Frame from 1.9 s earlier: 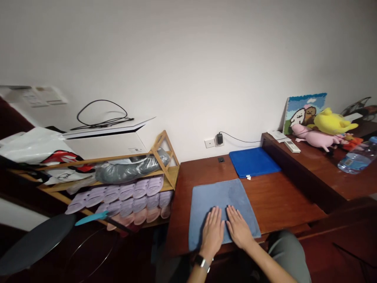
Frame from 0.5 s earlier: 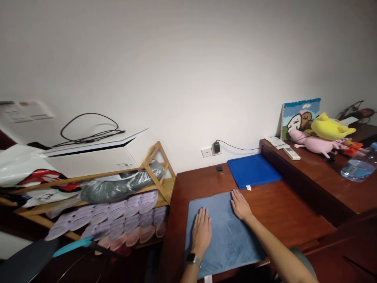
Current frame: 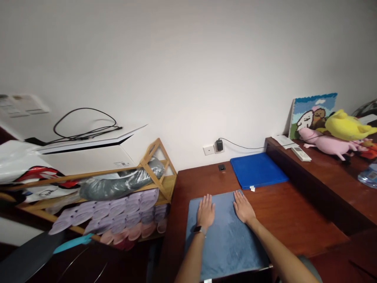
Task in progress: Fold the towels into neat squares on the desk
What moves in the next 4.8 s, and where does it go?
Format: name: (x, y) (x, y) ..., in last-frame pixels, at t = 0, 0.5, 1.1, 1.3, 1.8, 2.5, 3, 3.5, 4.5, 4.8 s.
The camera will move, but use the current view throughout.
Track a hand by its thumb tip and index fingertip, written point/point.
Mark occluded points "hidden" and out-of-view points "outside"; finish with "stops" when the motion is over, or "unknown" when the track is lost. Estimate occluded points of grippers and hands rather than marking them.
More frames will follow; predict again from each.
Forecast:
left hand: (213, 205)/(212, 196) (242, 224)/(242, 209) (204, 239)/(201, 224) (243, 245)/(241, 227) (193, 249)/(190, 233) (207, 225)/(206, 211) (194, 209)/(190, 201) (217, 208)/(214, 198) (188, 267)/(186, 247) (210, 268)/(211, 245)
right hand: (234, 203)/(234, 193) (245, 214)/(242, 201) (247, 227)/(245, 213) (244, 239)/(241, 223) (241, 235)/(241, 221) (234, 204)/(235, 195) (234, 202)/(235, 192) (234, 202)/(235, 192) (236, 238)/(235, 222) (236, 237)/(235, 222)

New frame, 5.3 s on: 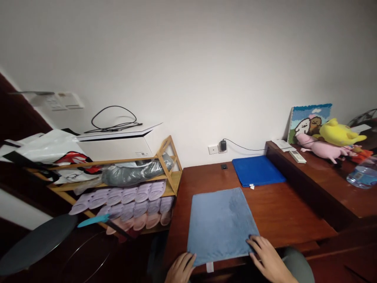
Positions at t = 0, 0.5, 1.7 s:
gray-blue square towel: (221, 223) (223, 224) (261, 150)
left hand: (188, 266)/(199, 255) (186, 251)/(192, 243) (238, 152)/(238, 152)
right hand: (251, 252)/(245, 240) (272, 242)/(260, 229) (289, 146)/(286, 144)

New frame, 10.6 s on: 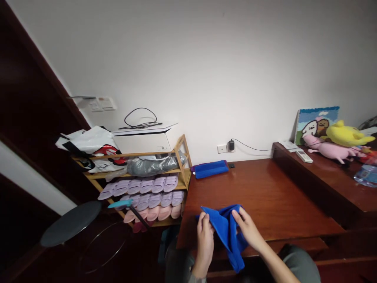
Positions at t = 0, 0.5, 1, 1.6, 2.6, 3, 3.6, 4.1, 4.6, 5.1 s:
bright blue towel: (227, 230) (229, 204) (232, 221) (237, 217) (238, 220) (240, 221) (236, 219) (239, 219) (236, 219) (235, 218)
left hand: (205, 215)/(209, 210) (160, 184)/(160, 185) unknown
right hand: (233, 211)/(232, 216) (309, 173)/(308, 178) (287, 201)/(287, 198) (280, 216)/(278, 207) (256, 196)/(255, 188) (229, 197)/(229, 190) (267, 193)/(268, 186) (242, 195)/(241, 188) (271, 190)/(273, 184) (239, 201)/(238, 193)

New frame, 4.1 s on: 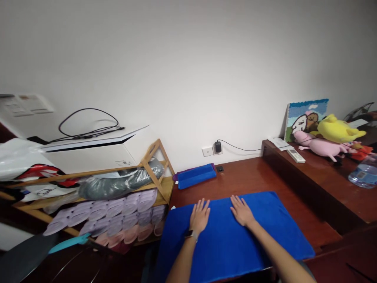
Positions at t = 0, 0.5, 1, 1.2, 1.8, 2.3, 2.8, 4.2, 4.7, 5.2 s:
bright blue towel: (230, 236) (227, 236) (226, 237) (227, 236) (227, 234) (226, 234) (228, 235) (224, 232) (226, 185) (226, 218)
left hand: (208, 209)/(208, 200) (184, 210)/(183, 202) (215, 216)/(216, 206) (190, 223)/(190, 212) (211, 248)/(212, 231) (177, 254)/(178, 238) (194, 211)/(193, 202) unknown
right hand: (232, 207)/(231, 197) (263, 196)/(265, 188) (229, 215)/(228, 204) (257, 210)/(257, 200) (230, 243)/(229, 226) (286, 226)/(285, 215) (233, 205)/(232, 195) (273, 187)/(269, 186) (300, 174)/(300, 172) (297, 230)/(298, 230)

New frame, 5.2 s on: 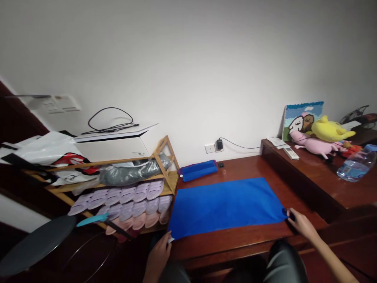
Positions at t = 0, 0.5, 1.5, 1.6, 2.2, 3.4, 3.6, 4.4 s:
bright blue towel: (225, 206) (227, 217) (229, 221) (229, 221) (226, 221) stops
left hand: (168, 242)/(174, 232) (164, 259)/(170, 246) (194, 202)/(193, 194) (190, 202)/(189, 194) (187, 201)/(187, 194) (188, 200)/(187, 193) (192, 197)/(191, 191) (192, 199)/(192, 191)
right hand: (287, 217)/(289, 217) (297, 228)/(294, 224) (211, 200)/(211, 192) (219, 198)/(219, 190) (263, 189)/(267, 183) (262, 187)/(265, 181) (238, 187)/(239, 180) (263, 188)/(266, 182)

